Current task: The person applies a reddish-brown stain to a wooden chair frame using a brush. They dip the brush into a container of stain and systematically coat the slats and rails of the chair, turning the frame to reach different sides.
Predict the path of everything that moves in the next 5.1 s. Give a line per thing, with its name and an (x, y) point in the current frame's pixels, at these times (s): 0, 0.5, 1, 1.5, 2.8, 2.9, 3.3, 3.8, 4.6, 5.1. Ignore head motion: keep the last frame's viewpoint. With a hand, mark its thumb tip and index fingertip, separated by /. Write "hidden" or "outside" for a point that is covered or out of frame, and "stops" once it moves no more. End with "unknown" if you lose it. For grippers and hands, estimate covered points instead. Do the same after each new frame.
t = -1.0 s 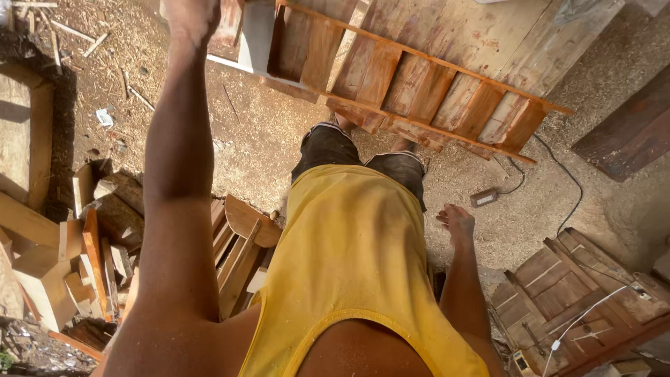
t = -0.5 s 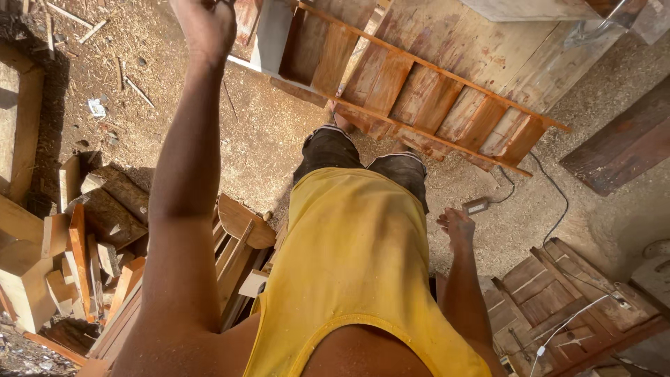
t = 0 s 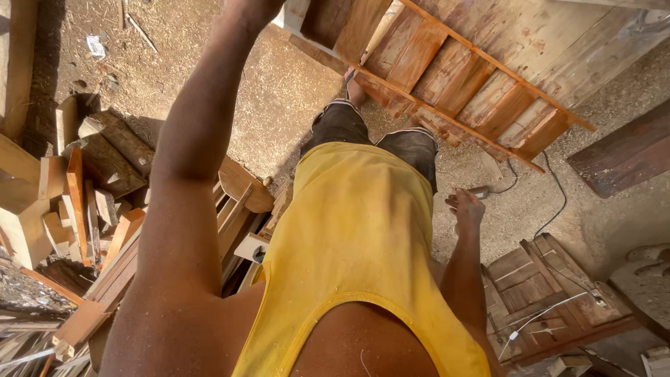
paintbrush with red handle: hidden (279, 46) (290, 75) (174, 67) hidden hidden (423, 37) (460, 66) (567, 13) outside
left hand: outside/(273, 10) (274, 52)/(273, 58) (300, 86)/(296, 87) (207, 45)/(201, 49) unknown
right hand: (455, 193)/(453, 191) (455, 187)/(455, 186) (456, 185)/(455, 183) (466, 186)/(465, 183) (457, 199)/(456, 198) (457, 199)/(456, 197) (451, 205)/(448, 203) (474, 179)/(472, 175) (518, 172)/(518, 166) (481, 123)/(512, 123)

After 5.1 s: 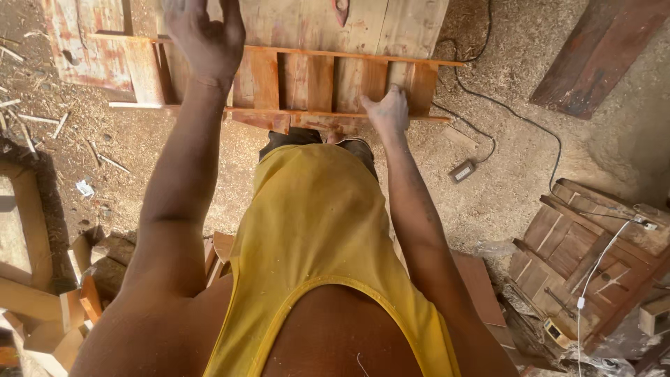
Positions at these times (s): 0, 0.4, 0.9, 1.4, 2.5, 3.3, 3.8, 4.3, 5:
stained wooden slatted frame: (288, 81) (284, 82) (362, 99) (564, 64) outside outside hidden hidden hidden
right hand: (359, 100)/(392, 88) (353, 95)/(392, 83) (432, 109)/(465, 95) (640, 80)/outside outside outside unknown

